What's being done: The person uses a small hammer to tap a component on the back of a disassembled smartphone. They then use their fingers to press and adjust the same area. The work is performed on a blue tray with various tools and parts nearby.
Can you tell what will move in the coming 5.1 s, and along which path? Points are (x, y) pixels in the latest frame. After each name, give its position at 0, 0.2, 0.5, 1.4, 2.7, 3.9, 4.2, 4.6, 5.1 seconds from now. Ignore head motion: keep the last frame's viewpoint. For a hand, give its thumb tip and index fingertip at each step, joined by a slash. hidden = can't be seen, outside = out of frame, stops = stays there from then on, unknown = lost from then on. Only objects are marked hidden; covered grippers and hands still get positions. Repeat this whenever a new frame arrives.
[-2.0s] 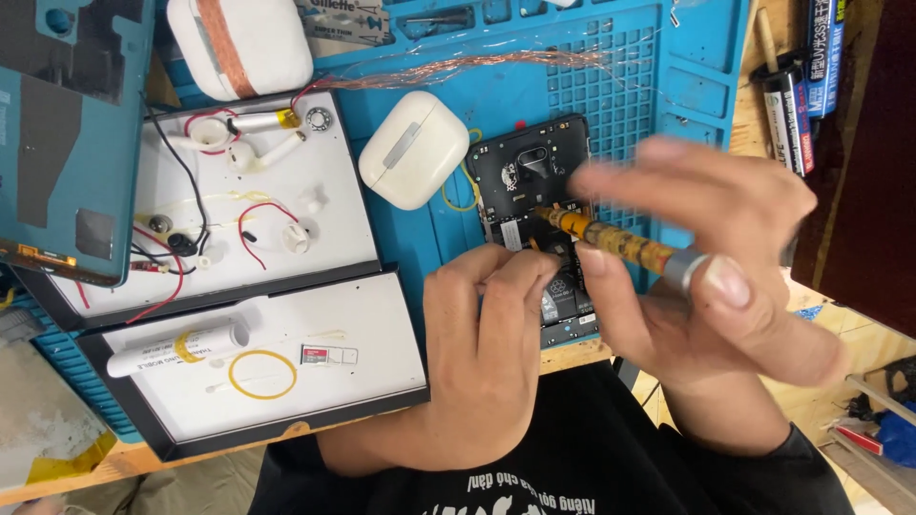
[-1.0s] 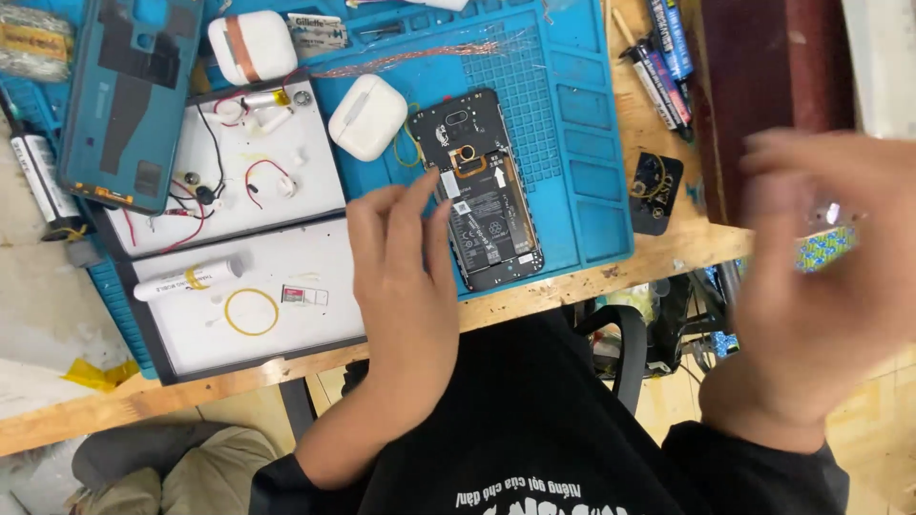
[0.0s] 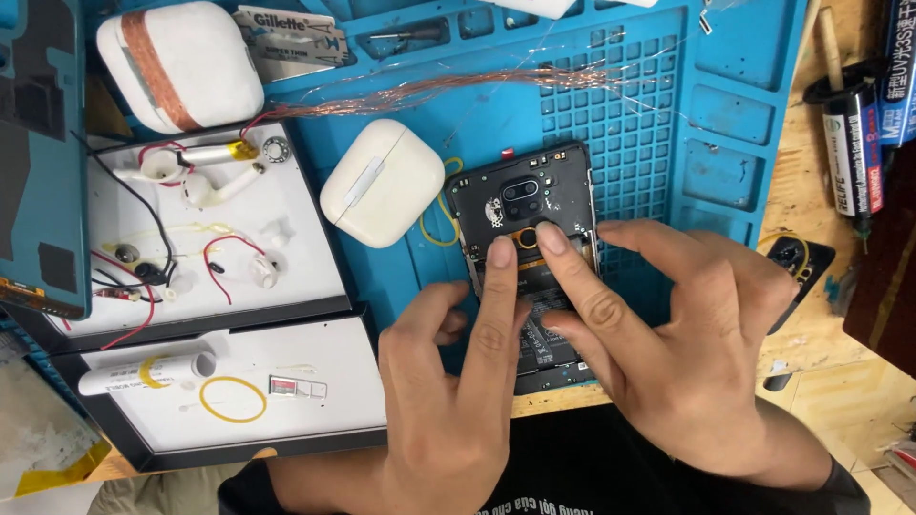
left hand: (512, 300)/(496, 254) (520, 306)/(502, 252) (524, 306)/(504, 250) (531, 302)/(505, 252) (524, 323)/(525, 254) (518, 317)/(526, 257) (518, 316)/(525, 253) (518, 314)/(529, 249) (544, 308)/(524, 252)
right hand: (548, 324)/(554, 231) (553, 325)/(555, 231) (561, 320)/(562, 231) (567, 317)/(550, 238) (589, 310)/(586, 239) (576, 300)/(564, 237) (574, 280)/(561, 234) (584, 301)/(571, 230) (607, 285)/(581, 231)

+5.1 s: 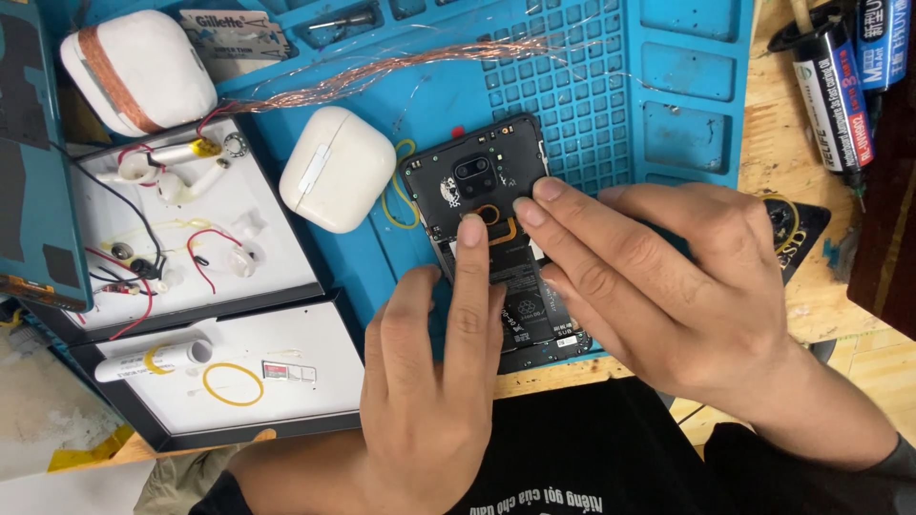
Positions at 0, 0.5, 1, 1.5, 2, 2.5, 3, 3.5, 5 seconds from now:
left hand: (498, 285)/(473, 228) (490, 281)/(477, 227) (491, 277)/(472, 226) (487, 277)/(477, 229) (453, 274)/(465, 227) (480, 241)/(494, 223) (488, 248)/(502, 230) (482, 254)/(497, 228) (474, 277)/(496, 219)
right hand: (556, 258)/(529, 204) (542, 261)/(523, 206) (540, 266)/(517, 208) (529, 266)/(518, 209) (524, 276)/(513, 221) (536, 276)/(526, 223) (540, 278)/(527, 223) (543, 276)/(530, 223) (564, 266)/(540, 217)

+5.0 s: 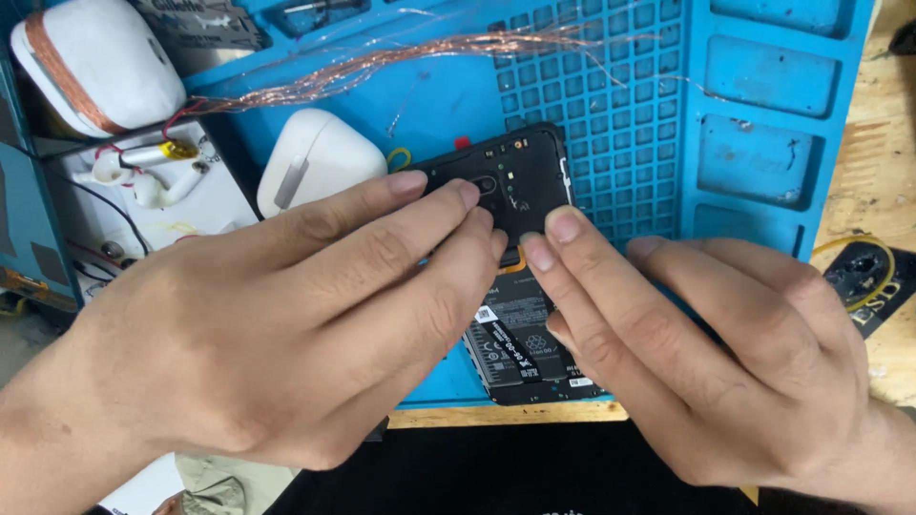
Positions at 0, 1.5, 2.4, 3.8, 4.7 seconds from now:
left hand: (428, 328)/(476, 242) (420, 328)/(451, 256) (439, 313)/(457, 237) (494, 347)/(396, 293) (510, 362)/(428, 277)
right hand: (561, 303)/(537, 238) (537, 312)/(518, 260) (535, 311)/(505, 256) (531, 312)/(498, 248) (504, 320)/(483, 233)

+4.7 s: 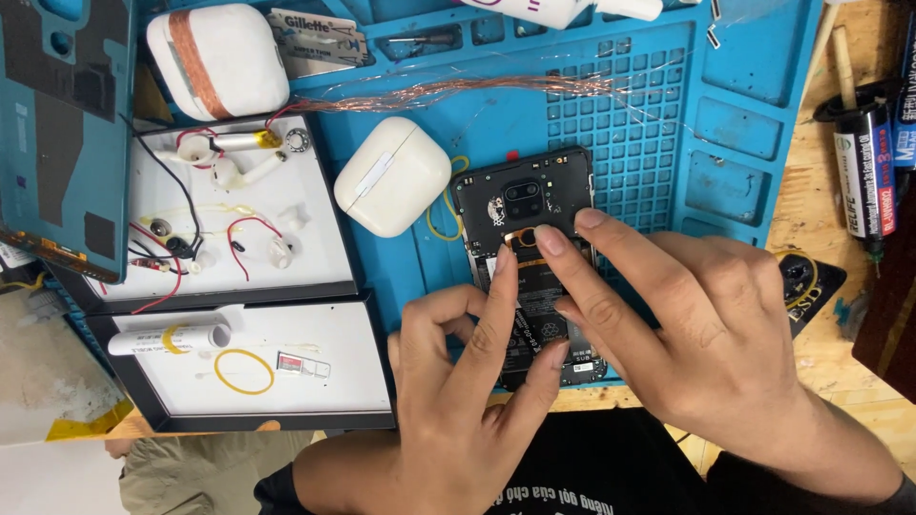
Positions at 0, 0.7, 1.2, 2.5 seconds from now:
left hand: (558, 338)/(504, 263) (546, 322)/(507, 259) (543, 324)/(505, 262) outside
right hand: (560, 300)/(550, 230) (584, 260)/(534, 234) (595, 307)/(580, 233) (611, 364)/(598, 325)

